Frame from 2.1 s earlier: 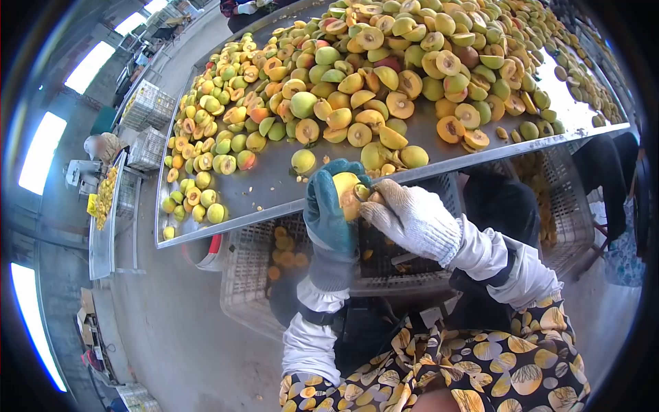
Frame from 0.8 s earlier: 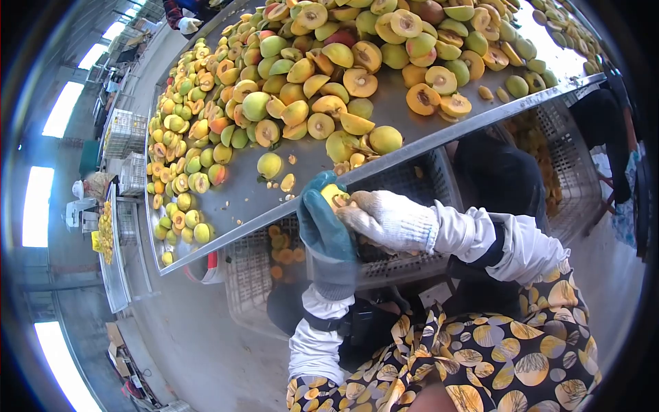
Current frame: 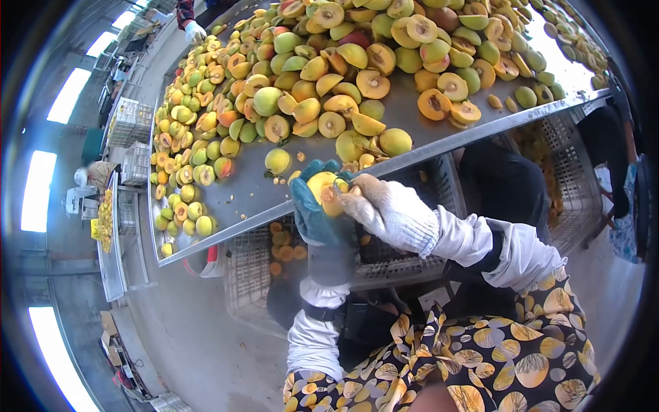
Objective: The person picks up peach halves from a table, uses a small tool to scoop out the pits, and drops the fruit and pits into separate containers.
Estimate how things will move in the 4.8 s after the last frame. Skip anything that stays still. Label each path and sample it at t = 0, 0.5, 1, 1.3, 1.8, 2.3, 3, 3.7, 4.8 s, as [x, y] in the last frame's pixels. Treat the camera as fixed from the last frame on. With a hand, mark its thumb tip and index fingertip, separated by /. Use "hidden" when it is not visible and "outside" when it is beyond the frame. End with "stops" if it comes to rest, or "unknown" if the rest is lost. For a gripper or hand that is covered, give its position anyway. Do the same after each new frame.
pitting tool with wooden handle: [350, 190] [354, 184] [352, 193] [352, 198] [368, 197] [358, 197] [361, 199] [377, 224] [367, 212]
yellow peach half: [326, 193] [338, 184] [330, 197] [337, 193] [356, 189] [338, 197] [350, 192] [361, 201] [365, 202]
left hand: [295, 189]/[313, 164] [317, 189]/[329, 166] [296, 192]/[315, 167] [314, 194]/[325, 172] [349, 192]/[347, 171] [307, 193]/[326, 169] [338, 197]/[339, 174] [341, 196]/[357, 183] [353, 181]/[362, 183]
right hand: [343, 202]/[358, 199] [348, 200]/[356, 179] [347, 206]/[363, 203] [343, 209]/[359, 217] [359, 201]/[367, 226] [350, 210]/[364, 206] [355, 199]/[364, 224] [367, 204]/[380, 246] [364, 231]/[377, 218]

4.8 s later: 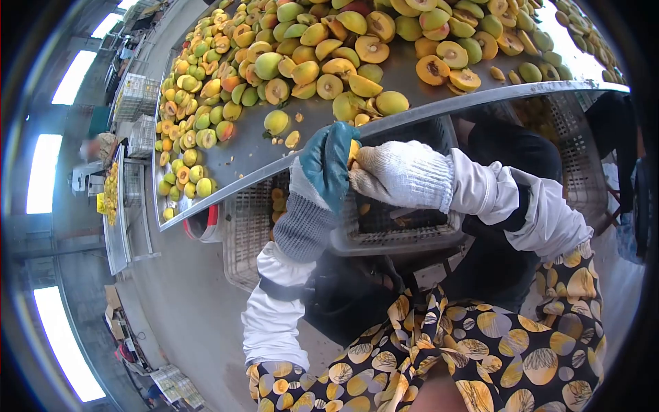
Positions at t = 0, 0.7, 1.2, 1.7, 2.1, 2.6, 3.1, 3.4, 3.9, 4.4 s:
pitting tool with wooden handle: [356, 165] [408, 156] [373, 170] [366, 192] [344, 178] [355, 165] [360, 165] [360, 161] [361, 154] [373, 161]
yellow-green peach half: [276, 123] [278, 115] [299, 161] [331, 173] [324, 176] [339, 165] [344, 158] [349, 154] [345, 150] [360, 148]
left hand: [339, 129]/[352, 135] [292, 115]/[273, 114] [271, 147]/[304, 136] [347, 165]/[354, 154] [328, 167]/[328, 152] [293, 155]/[337, 137] [314, 159]/[336, 135] [323, 149]/[346, 133] [313, 150]/[335, 125] [342, 140]/[360, 132]
right hand: [351, 182]/[368, 173] [409, 178]/[406, 145] [372, 186]/[386, 194] [362, 167]/[356, 220] [344, 183]/[360, 200] [351, 179]/[370, 175] [353, 175]/[367, 183] [356, 165]/[371, 193] [354, 159]/[365, 173] [365, 158]/[376, 193]

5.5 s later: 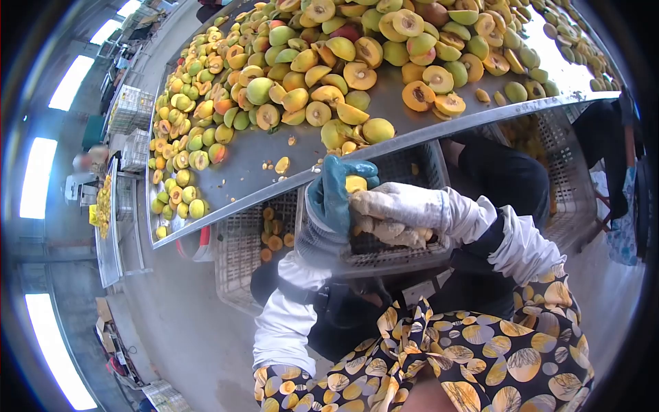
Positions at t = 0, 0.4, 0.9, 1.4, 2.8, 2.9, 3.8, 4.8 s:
pitting tool with wooden handle: [371, 211] [390, 191] [398, 187] [354, 180] [365, 201] [364, 201] [362, 209] [398, 100]
large yellow-green peach half: [336, 134] [336, 134] [304, 140] [323, 171] [355, 179] [354, 179] [345, 194] hidden
left hand: [332, 165]/[366, 173] [285, 179]/[287, 197] [312, 151]/[296, 126] [280, 154]/[322, 138] [339, 172]/[349, 162] [339, 173]/[350, 164] [318, 166]/[350, 167] [396, 124]/[384, 131]
right hand: [356, 201]/[371, 234] [380, 209]/[394, 196] [388, 199]/[403, 188] [353, 193]/[363, 205] [362, 185]/[373, 224] [359, 191]/[372, 222] [354, 225]/[366, 233] [402, 111]/[414, 101]

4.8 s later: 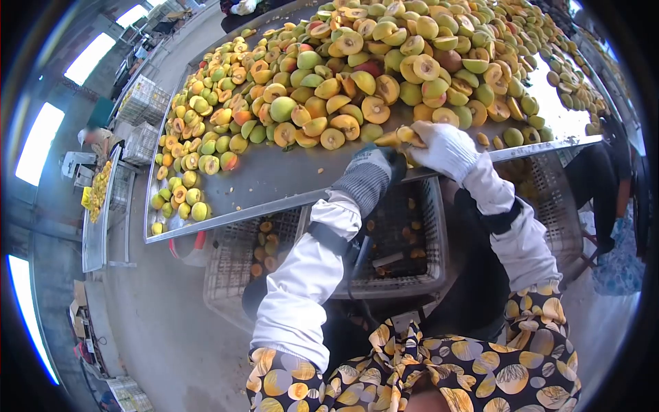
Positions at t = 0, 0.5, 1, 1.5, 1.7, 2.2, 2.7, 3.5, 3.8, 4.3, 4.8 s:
pitting tool with wooden handle: [410, 137] [400, 139] [402, 141] [380, 181] [377, 186] [381, 198] [366, 202] [382, 227] [381, 226] [377, 229] [377, 202]
orange-yellow peach half: [332, 138] [332, 138] [329, 148] [343, 184] [341, 192] [368, 193] [350, 202] [362, 195] [366, 198] [299, 223] hidden
left hand: [404, 158]/[392, 164] [393, 206]/[387, 194] [337, 146]/[326, 132] [322, 170]/[329, 161] [338, 184]/[328, 170] [355, 186]/[362, 181] [329, 186]/[344, 173] [345, 186]/[362, 178] [349, 185]/[373, 185] [287, 193]/[302, 205] [334, 144]/[320, 142]
right hand: [412, 147]/[423, 139] [398, 162]/[413, 143] [383, 167]/[385, 147] [366, 200]/[378, 177] [363, 204]/[376, 185] [371, 207]/[378, 192] [360, 212]/[374, 212] [368, 205]/[374, 238] [375, 206]/[380, 238] [373, 243]/[387, 231] [377, 209]/[380, 223]

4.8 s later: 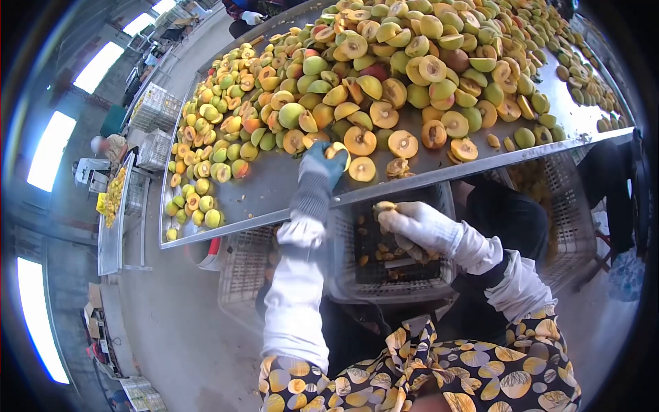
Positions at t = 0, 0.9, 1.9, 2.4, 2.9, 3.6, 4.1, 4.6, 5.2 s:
pitting tool with wooden handle: [385, 210] [375, 215] [373, 237] [376, 225] [373, 230] [396, 181] [373, 208] hidden hidden
orange-yellow peach half: [338, 156] [360, 201] [362, 221] [273, 225] [333, 230] hidden hidden hidden hidden
orange-yellow peach half: [361, 169] [361, 169] [361, 169] [361, 169] [361, 169] [367, 175] [359, 201] [410, 199] [435, 265]
left hand: [343, 151]/[329, 149] [343, 200]/[360, 182] [338, 197]/[365, 205] [249, 208]/[274, 203] [316, 217]/[329, 211] [358, 161]/[355, 161] [325, 181]/[361, 175] [392, 196]/[386, 176] [381, 198]/[410, 187]
right hand: [384, 218]/[389, 231] [368, 212]/[373, 241] [369, 252]/[380, 251] [368, 243]/[375, 241] [366, 253]/[363, 251] [388, 188]/[391, 194] [369, 222]/[384, 214] [384, 212]/[379, 221] [403, 237]/[409, 265]

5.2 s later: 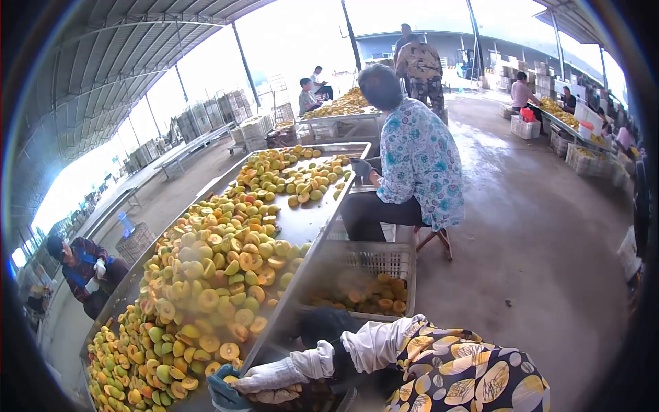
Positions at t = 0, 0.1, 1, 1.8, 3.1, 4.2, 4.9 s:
left hand: [208, 377]/[226, 367] [206, 379]/[224, 369] [200, 376]/[216, 369] outside [224, 373]/[203, 366] [189, 357]/[170, 356] [208, 390]/[195, 379]
right hand: [235, 386]/[258, 397] [233, 382]/[257, 398] [228, 391]/[260, 404] [273, 402]/[270, 392] [249, 279]/[249, 269] [235, 338]/[234, 330] [207, 382]/[211, 382]

